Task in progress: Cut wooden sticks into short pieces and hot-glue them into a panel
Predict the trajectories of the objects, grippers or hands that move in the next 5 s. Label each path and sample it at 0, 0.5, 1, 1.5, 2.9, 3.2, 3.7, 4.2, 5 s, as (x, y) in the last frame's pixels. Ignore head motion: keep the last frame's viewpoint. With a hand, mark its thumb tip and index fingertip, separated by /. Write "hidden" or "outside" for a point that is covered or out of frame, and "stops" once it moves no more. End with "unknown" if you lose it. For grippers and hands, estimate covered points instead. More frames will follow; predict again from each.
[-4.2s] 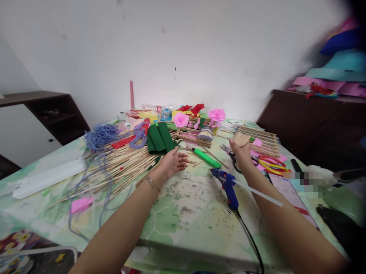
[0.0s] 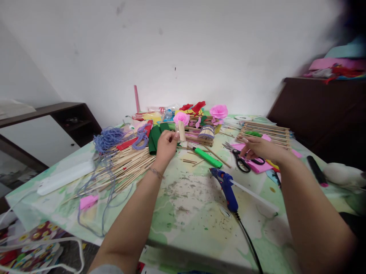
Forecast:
small wooden stick panel: (182, 131) (183, 159) (184, 164) stops
left hand: (178, 134)/(178, 140) (176, 165)/(176, 168) (165, 169)/(171, 160) (221, 136)/(223, 140) (230, 144)/(225, 149) (232, 144)/(228, 152) (229, 142)/(222, 151) stops
right hand: (241, 143)/(236, 141) (242, 137)/(238, 149) (234, 138)/(236, 154) (218, 153)/(218, 153) (225, 142)/(226, 147) (232, 140)/(235, 154) (237, 142)/(229, 132) (233, 146)/(219, 137) (233, 141)/(226, 138)

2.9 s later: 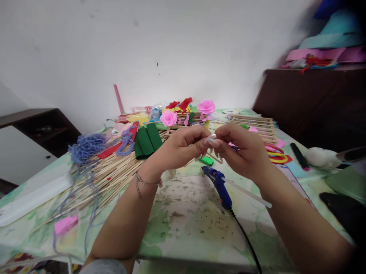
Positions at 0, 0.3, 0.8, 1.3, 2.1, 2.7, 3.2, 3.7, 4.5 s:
left hand: (216, 143)/(212, 149) (219, 143)/(216, 152) (216, 141)/(209, 151) (214, 140)/(208, 152) (216, 138)/(210, 151) (211, 135)/(208, 146) (217, 133)/(210, 144) (184, 198)/(193, 197) (216, 137)/(207, 147)
right hand: (212, 141)/(214, 146) (218, 139)/(223, 153) (224, 140)/(215, 130) (221, 144)/(206, 136) (220, 139)/(213, 135) (221, 141)/(207, 132) (215, 142)/(206, 136) (213, 145)/(199, 137) (206, 147)/(212, 169)

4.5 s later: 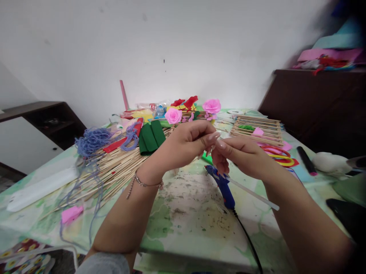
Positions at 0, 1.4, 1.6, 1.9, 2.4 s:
left hand: (226, 136)/(215, 146) (121, 168)/(122, 168) (126, 172)/(127, 173) (101, 172)/(107, 173) (100, 159)/(108, 163)

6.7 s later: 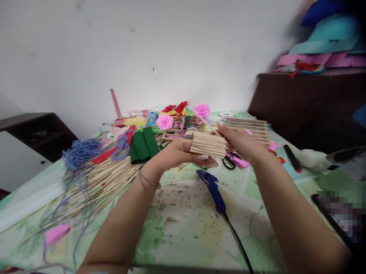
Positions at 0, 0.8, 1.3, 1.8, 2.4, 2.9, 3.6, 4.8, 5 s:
small wooden stick panel: (208, 145) (197, 133) (198, 132) stops
long wooden stick: (213, 129) (219, 139) (223, 140) (224, 137) (223, 138) (224, 137) stops
left hand: (208, 160)/(212, 157) (201, 146)/(206, 137) (200, 147)/(206, 139) (198, 132)/(207, 136) (206, 144)/(207, 137) (206, 140)/(207, 138) (195, 125)/(205, 136) (195, 125)/(207, 136) (197, 126)/(205, 137)
right hand: (215, 125)/(214, 139) (227, 139)/(227, 141) (229, 137)/(229, 142) (232, 136)/(230, 140) (234, 136)/(231, 140) (233, 136)/(231, 139) (231, 137)/(229, 140) (234, 134)/(232, 139) (232, 134)/(232, 140)

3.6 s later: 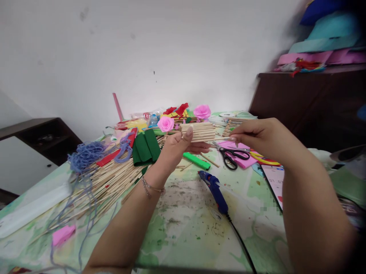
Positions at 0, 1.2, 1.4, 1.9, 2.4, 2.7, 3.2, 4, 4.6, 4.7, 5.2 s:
small wooden stick panel: (198, 132) (199, 132) (199, 131) (191, 126) (184, 129) (184, 130) (190, 133) (219, 148) (224, 148) (222, 149) (214, 144)
long wooden stick: (224, 138) (225, 137) (225, 136) (218, 131) (204, 128) (206, 129) (216, 127) (249, 149) (261, 150) (261, 150) (253, 146)
black-handled scissors: (227, 154) (227, 154) (227, 154) (227, 154) (227, 154) (224, 154) (254, 141) hidden hidden hidden hidden
left hand: (195, 127)/(206, 137) (194, 127)/(208, 137) (197, 127)/(206, 138) (188, 123)/(196, 132) (176, 122)/(186, 132) (177, 124)/(186, 132) (183, 131)/(194, 135) (213, 141)/(226, 151) (217, 143)/(233, 159) (221, 149)/(232, 159) (216, 146)/(221, 154)
right hand: (231, 137)/(230, 140) (234, 135)/(232, 140) (232, 134)/(233, 140) (251, 117)/(244, 120) (232, 159)/(237, 155) (231, 162)/(236, 161) (237, 148)/(240, 142) (233, 148)/(233, 151) (242, 149)/(243, 149) (241, 149)/(243, 150) (242, 150)/(241, 154)

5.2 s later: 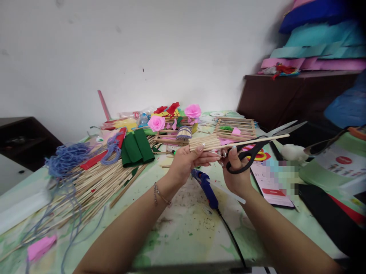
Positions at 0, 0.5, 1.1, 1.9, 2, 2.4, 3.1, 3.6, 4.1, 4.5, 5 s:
small wooden stick panel: (204, 142) (169, 123) (173, 124) (167, 123) (165, 124) (164, 149) hidden hidden hidden hidden hidden
long wooden stick: (239, 143) (194, 115) (201, 121) (209, 115) (211, 115) (206, 120) (205, 123) (212, 133) (216, 135) (214, 135) (222, 136)
black-handled scissors: hidden (201, 146) (192, 157) (203, 150) (206, 149) (203, 151) (204, 158) (206, 156) (208, 157) (207, 159) (209, 159)
left hand: (206, 144)/(210, 151) (171, 124)/(175, 127) (179, 125)/(182, 129) (163, 119)/(174, 128) (163, 126)/(171, 132) (161, 134)/(158, 140) (181, 136)/(183, 138) (190, 140)/(191, 145) (193, 144)/(193, 149) (191, 143)/(193, 149) (192, 144)/(191, 152)
right hand: (229, 147)/(229, 151) (215, 157)/(213, 170) (204, 170)/(213, 176) (208, 159)/(220, 172) (209, 159)/(219, 170) (209, 167)/(215, 172) (205, 173)/(215, 178) (211, 175)/(211, 177) (206, 172)/(208, 174) (211, 176)/(211, 178) (209, 173)/(211, 172)

